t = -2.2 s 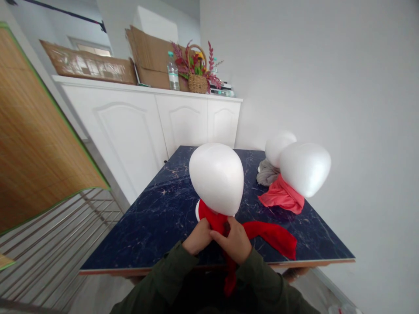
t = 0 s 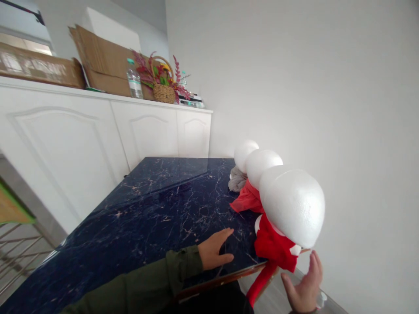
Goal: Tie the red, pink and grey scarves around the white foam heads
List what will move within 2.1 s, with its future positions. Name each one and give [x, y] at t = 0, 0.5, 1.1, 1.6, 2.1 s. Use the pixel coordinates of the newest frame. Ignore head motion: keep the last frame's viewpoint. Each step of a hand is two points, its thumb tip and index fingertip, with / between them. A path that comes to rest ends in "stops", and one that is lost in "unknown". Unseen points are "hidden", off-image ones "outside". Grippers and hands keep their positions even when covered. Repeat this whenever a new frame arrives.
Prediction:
left hand: [232, 257]/[233, 231] [209, 251]/[214, 239] [182, 210]/[189, 206] stops
right hand: [281, 268]/[312, 253] [231, 258]/[225, 249] [180, 214]/[178, 204] stops

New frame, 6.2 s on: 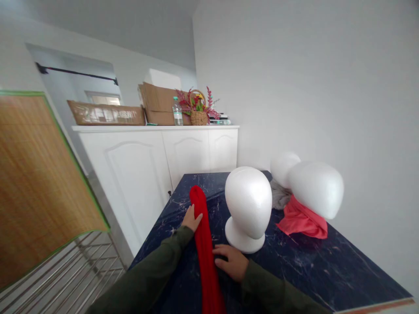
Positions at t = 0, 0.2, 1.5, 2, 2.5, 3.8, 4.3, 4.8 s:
white foam head: [248, 203] [248, 203] [172, 179] [174, 178] [182, 177] stops
white foam head: [316, 189] [316, 189] [316, 189] [316, 189] [314, 187] [277, 217] stops
pink scarf: [302, 221] [302, 221] [302, 221] [302, 221] [297, 217] [241, 234] [236, 186] [239, 256]
left hand: [203, 212]/[197, 204] [212, 229]/[206, 215] [183, 200]/[164, 195] [185, 208]/[160, 204] [217, 261]/[210, 236] [223, 238]/[228, 235] [220, 176]/[223, 172] [192, 179]/[194, 180]
right hand: [216, 261]/[211, 253] [265, 245]/[263, 244] [249, 241]/[245, 228] [286, 223]/[286, 217] [317, 215]/[314, 218] [295, 245]/[289, 248] [302, 183]/[305, 189] outside

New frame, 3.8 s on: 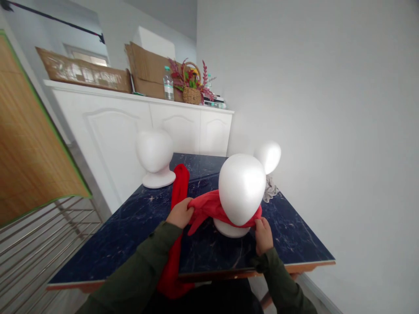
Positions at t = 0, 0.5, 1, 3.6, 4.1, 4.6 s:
white foam head: [268, 156] [268, 156] [268, 156] hidden [259, 168] [242, 193]
pink scarf: [211, 207] [212, 164] [198, 218] [194, 206] stops
grey scarf: [270, 189] [270, 189] [270, 189] hidden [245, 205] [235, 250]
left hand: [193, 207]/[198, 205] [198, 153]/[202, 150] [169, 152]/[172, 153] unknown
right hand: [254, 219]/[250, 222] [271, 168]/[272, 173] [234, 278]/[227, 257] unknown

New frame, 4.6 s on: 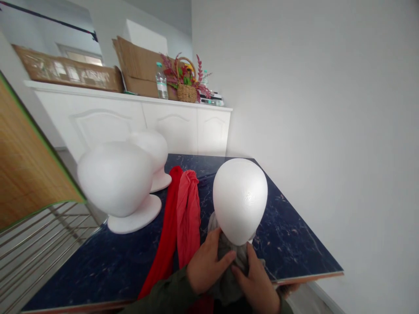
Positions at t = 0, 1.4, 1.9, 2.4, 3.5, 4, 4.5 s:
white foam head: [240, 200] [237, 203] [237, 203] [237, 203] outside outside outside
grey scarf: [232, 266] [276, 201] [205, 241] [186, 243] [176, 231] stops
left hand: [231, 254]/[226, 228] [190, 148]/[193, 147] [170, 132]/[177, 132] [191, 164]/[198, 155] unknown
right hand: [235, 269]/[238, 241] [290, 166]/[276, 181] unknown

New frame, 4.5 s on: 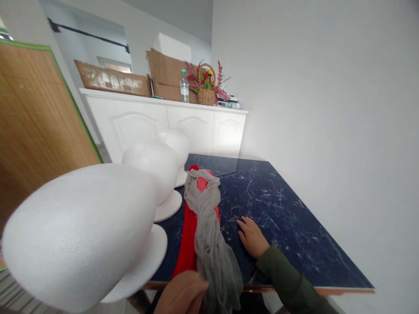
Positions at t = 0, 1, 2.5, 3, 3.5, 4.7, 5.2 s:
white foam head: [82, 235] [82, 235] [82, 235] [76, 239] [254, 184] [263, 186] [263, 186]
grey scarf: [209, 229] [209, 229] [209, 229] [209, 229] [209, 229] [204, 218] [213, 206]
right hand: [242, 231]/[239, 220] [241, 237]/[237, 225] [233, 234]/[231, 219] [127, 303]/[140, 231] [246, 210]/[250, 194] [205, 225]/[208, 223] [225, 186]/[221, 192]

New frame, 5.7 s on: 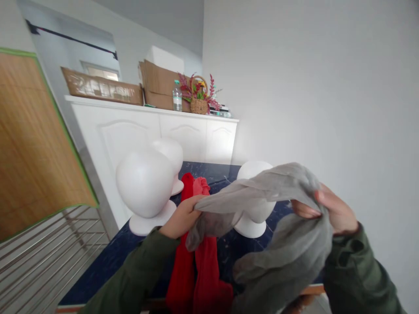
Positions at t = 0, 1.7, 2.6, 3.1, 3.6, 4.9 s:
white foam head: [255, 197] [255, 197] [255, 197] [255, 197] [255, 197] [275, 164]
grey scarf: [288, 188] [273, 232] [267, 238] [263, 232] [258, 222] [281, 186]
left hand: [206, 206]/[214, 203] [239, 220]/[243, 230] [262, 234]/[260, 218] [250, 219]/[252, 219] [245, 215]/[243, 214] [271, 191]/[268, 183]
right hand: [312, 192]/[295, 192] [271, 221]/[268, 214] [260, 229]/[254, 224] [269, 232]/[269, 232] [269, 223]/[267, 224] unknown

